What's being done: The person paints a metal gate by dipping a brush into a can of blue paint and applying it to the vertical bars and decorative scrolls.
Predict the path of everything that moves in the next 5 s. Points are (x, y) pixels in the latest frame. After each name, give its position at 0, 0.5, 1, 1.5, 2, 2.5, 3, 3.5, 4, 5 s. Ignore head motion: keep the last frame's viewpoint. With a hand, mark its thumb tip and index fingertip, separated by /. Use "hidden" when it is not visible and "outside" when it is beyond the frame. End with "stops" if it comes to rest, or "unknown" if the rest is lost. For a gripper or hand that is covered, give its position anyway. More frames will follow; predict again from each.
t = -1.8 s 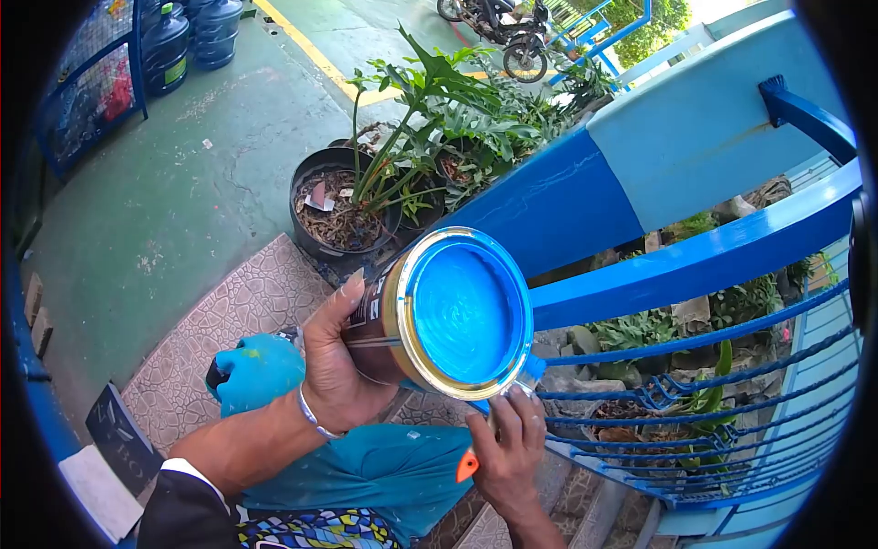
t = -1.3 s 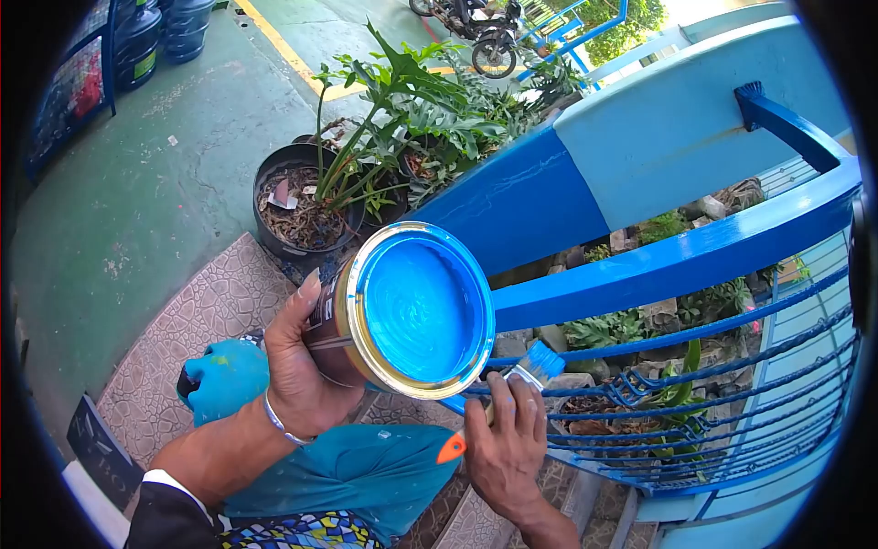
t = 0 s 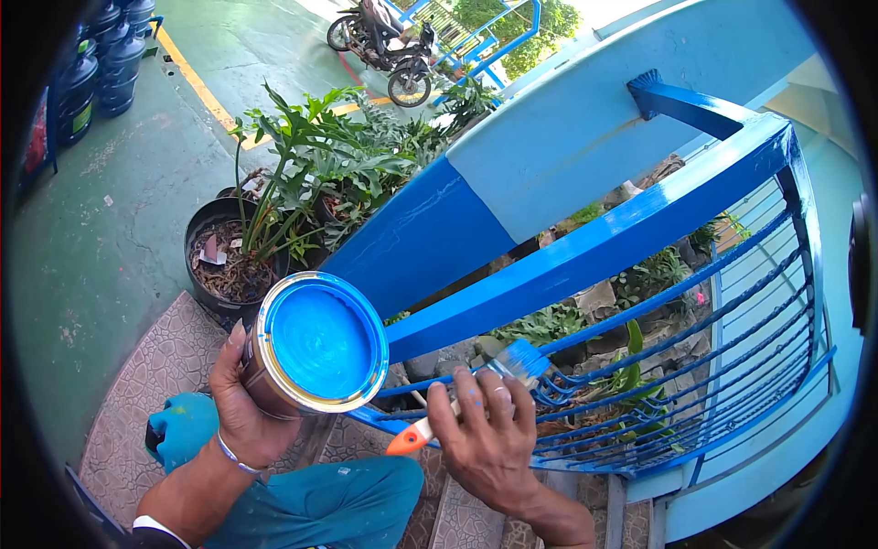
open can of blue paint: (314, 346) (307, 342) (312, 344) (308, 342) (296, 345) (300, 354) (345, 378) (402, 397) (434, 415) (409, 418)
paintbrush with orange-tipped handle: (471, 395) (443, 400) (795, 287) (470, 381) (348, 416) (654, 445) (799, 337) (738, 369) (801, 311) (804, 339)
left hand: (232, 324)/(280, 310) (229, 325)/(280, 311) (231, 322)/(284, 307) (223, 323)/(272, 305) (217, 329)/(270, 311) (238, 338)/(313, 332) (297, 353)/(356, 357) (362, 377)/(416, 384) (399, 394)/(440, 397) (370, 388)/(409, 393)
right hand: (438, 411)/(441, 391) (444, 399)/(443, 375) (777, 279)/(789, 250) (455, 395)/(456, 376) (340, 428)/(338, 419) (650, 453)/(670, 443) (795, 334)/(803, 329) (728, 366)/(741, 359) (811, 320)/(808, 315) (801, 333)/(808, 333)

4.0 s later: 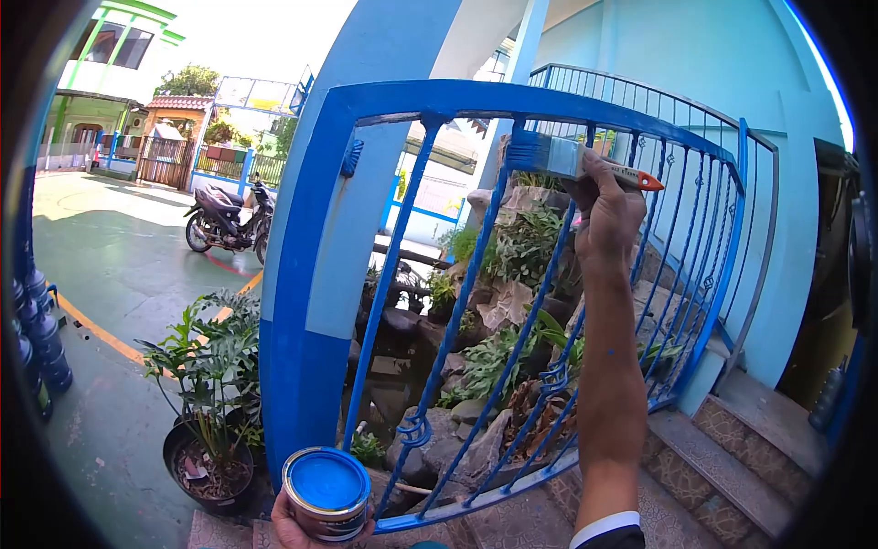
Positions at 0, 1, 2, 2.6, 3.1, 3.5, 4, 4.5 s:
paintbrush with orange-tipped handle: (579, 162) (570, 189) (513, 241) (569, 187) (502, 280) (564, 148) (517, 167) (572, 183)
right hand: (596, 154)/(597, 153) (557, 191)/(568, 178) (514, 245)/(525, 224) (582, 175)/(583, 168) (492, 279)/(494, 262) (543, 140)/(558, 135) (501, 158)/(510, 156) (559, 179)/(568, 176)

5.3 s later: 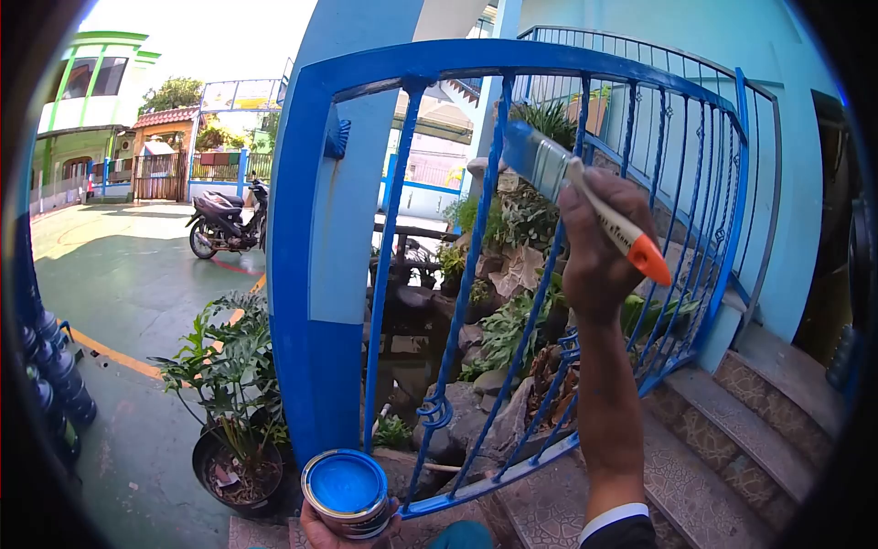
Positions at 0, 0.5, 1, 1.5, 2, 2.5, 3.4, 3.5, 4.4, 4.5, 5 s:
open can of blue paint: (347, 493) (348, 493) (363, 495) (374, 498) (385, 502) (378, 497) (373, 495) (373, 497) (365, 498) stops
paintbrush with orange-tipped handle: (579, 185) (529, 259) (419, 428) (399, 439) (441, 432) (483, 478) (580, 170) (562, 198) (554, 256) (534, 333) (577, 187)
left hand: (310, 489)/(353, 480) (315, 489)/(369, 482) (318, 486)/(363, 472) (327, 487)/(365, 471) (336, 489)/(374, 479) (333, 490)/(377, 478) (332, 492)/(361, 477) (332, 494)/(363, 479) (327, 494)/(369, 483) stops
right hand: (560, 192)/(577, 179) (517, 268)/(531, 251) (413, 436)/(421, 402) (385, 446)/(394, 420) (433, 426)/(445, 412) (488, 493)/(488, 478) (562, 184)/(584, 156) (546, 209)/(566, 181) (543, 256)/(561, 252) (522, 325)/(543, 317) (568, 180)/(577, 169)

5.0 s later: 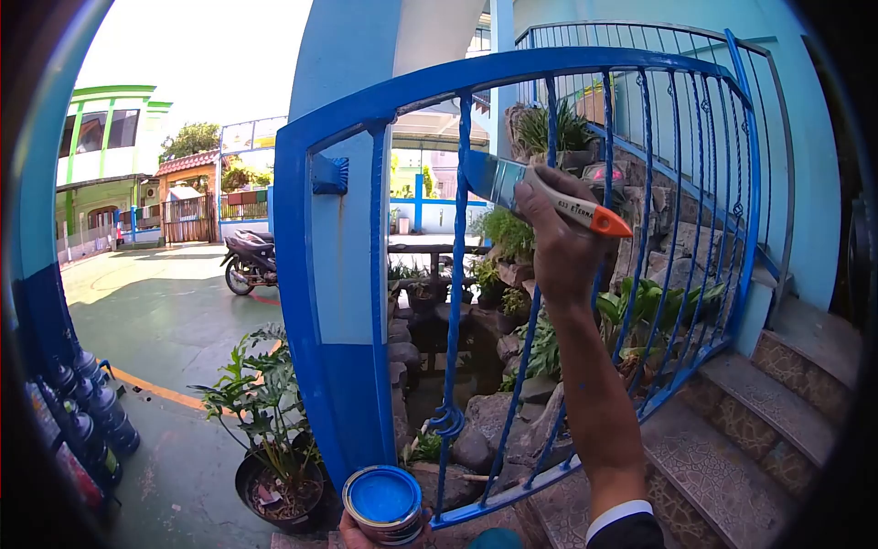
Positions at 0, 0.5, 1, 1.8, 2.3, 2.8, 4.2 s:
paintbrush with orange-tipped handle: (538, 192) (535, 171) (478, 152) (395, 141) (380, 215) (368, 248) (465, 369)
left hand: (351, 500)/(391, 493) (354, 499)/(394, 491) (357, 499)/(388, 486) (344, 493)/(393, 484) (343, 494)/(392, 485) (336, 492)/(383, 481) (331, 491)/(379, 480)
right hand: (525, 187)/(538, 173) (515, 173)/(528, 153) (447, 167)/(460, 148) (389, 159)/(386, 135) (382, 230)/(377, 213) (377, 262)/(363, 254) (467, 371)/(445, 359)

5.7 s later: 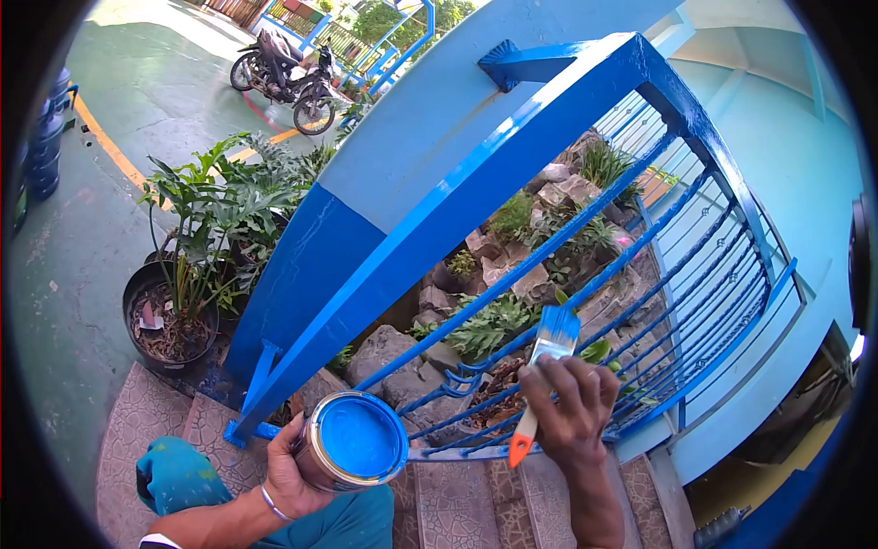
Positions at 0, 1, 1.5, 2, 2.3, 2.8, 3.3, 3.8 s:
paintbrush with orange-tipped handle: (543, 379) (489, 371) (484, 406) (524, 344) (486, 378) (493, 383) (459, 380) (470, 423)
right hand: (532, 389)/(528, 375) (507, 364)/(509, 358) (492, 404)/(489, 388) (523, 347)/(520, 333) (492, 377)/(492, 367) (495, 384)/(493, 370) (472, 375)/(470, 368) (473, 423)/(466, 411)

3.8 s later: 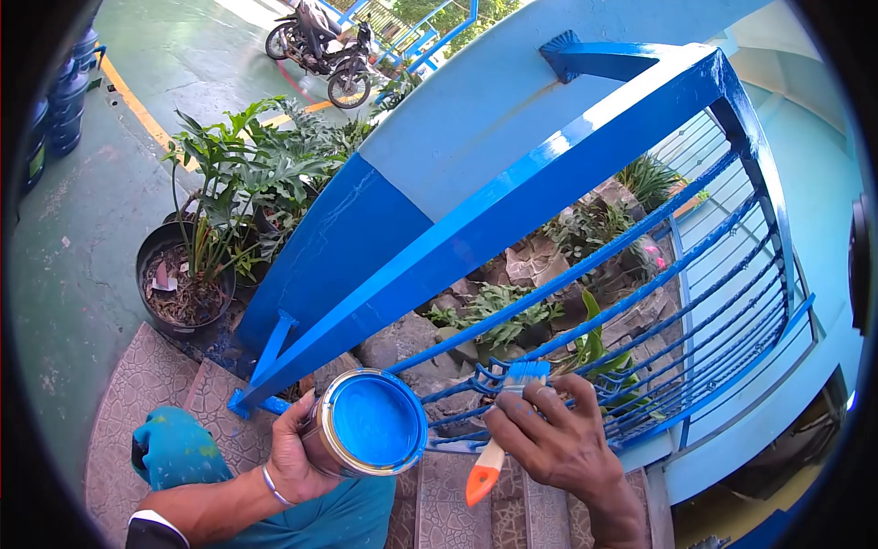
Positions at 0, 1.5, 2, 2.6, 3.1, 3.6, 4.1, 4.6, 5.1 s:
open can of blue paint: (365, 424) (343, 424) (319, 424) (307, 428) (301, 437) (302, 448) (296, 440) (292, 437) (298, 441)
paintbrush with orange-tipped handle: (505, 425) (585, 421) (568, 406) (586, 416) (607, 412) (632, 387) (628, 396) (597, 381) (619, 380)
left hand: (307, 391)/(359, 391) (313, 403)/(379, 419) (309, 423)/(344, 412) (307, 440)/(322, 416) (290, 444)/(319, 419) (286, 453)/(325, 428) (277, 442)/(318, 424) stops
right hand: (507, 426)/(503, 413) (568, 420)/(593, 421) (573, 415)/(574, 399) (585, 408)/(594, 398) (608, 402)/(614, 395) (636, 374)/(639, 375) (632, 382)/(637, 380) (605, 382)/(599, 371) (630, 382)/(622, 370)

